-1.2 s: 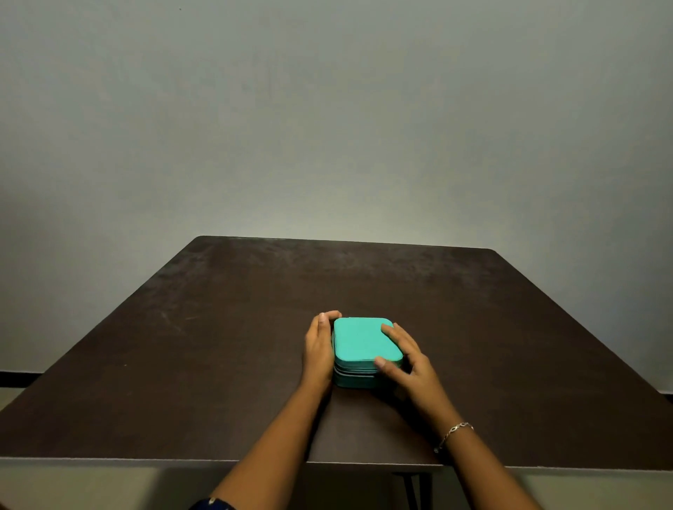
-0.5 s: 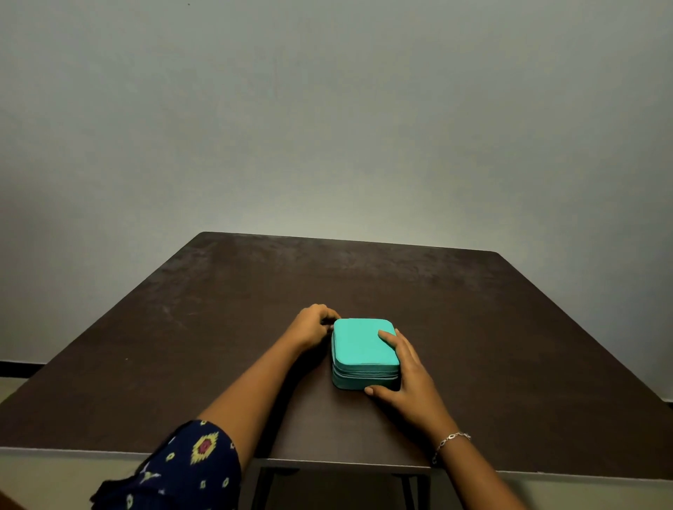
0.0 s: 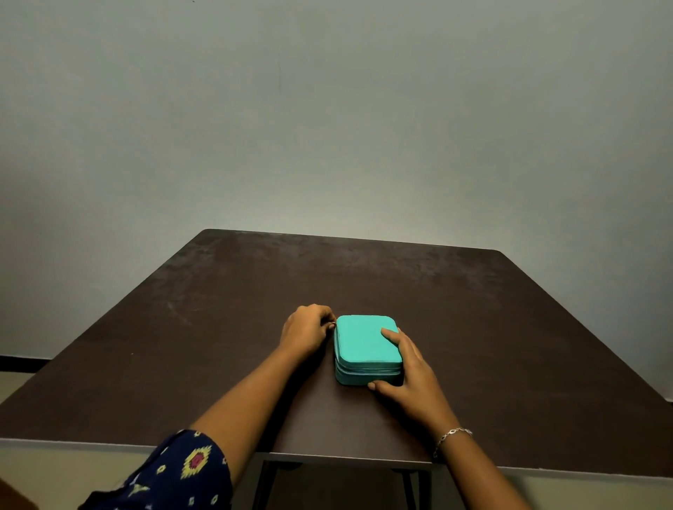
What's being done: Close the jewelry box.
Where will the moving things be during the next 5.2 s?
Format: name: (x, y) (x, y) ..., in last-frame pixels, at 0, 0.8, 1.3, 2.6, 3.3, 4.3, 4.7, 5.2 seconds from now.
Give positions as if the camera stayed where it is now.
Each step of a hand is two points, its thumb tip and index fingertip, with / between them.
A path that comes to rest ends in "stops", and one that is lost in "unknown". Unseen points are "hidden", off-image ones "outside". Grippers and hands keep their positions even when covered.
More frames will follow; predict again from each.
left hand: (331, 321)/(332, 322) (320, 357)/(325, 360) (329, 367)/(331, 372) (379, 351)/(354, 311) (379, 360)/(351, 312) (378, 361)/(353, 313) stops
right hand: (370, 384)/(380, 328) (369, 382)/(381, 329) (368, 382)/(380, 328) (359, 373)/(363, 376) (398, 375)/(396, 380) (418, 330)/(412, 336) (404, 318)/(402, 325) (393, 317)/(389, 318)

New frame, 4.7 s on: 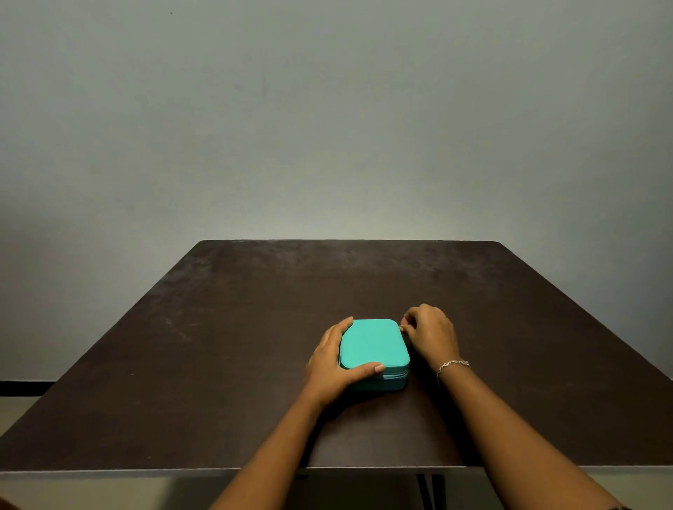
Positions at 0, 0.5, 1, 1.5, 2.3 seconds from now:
turquoise zippered jewelry box: (374, 353) (375, 352) (373, 351) (373, 357) (357, 283)
left hand: (384, 366)/(356, 317) (385, 366)/(358, 316) (352, 328)/(333, 318) (386, 368)/(352, 332) (360, 274)/(342, 271)
right hand: (406, 317)/(404, 324) (394, 317)/(391, 318) (409, 339)/(397, 329) (390, 351)/(387, 331) (381, 261)/(365, 270)

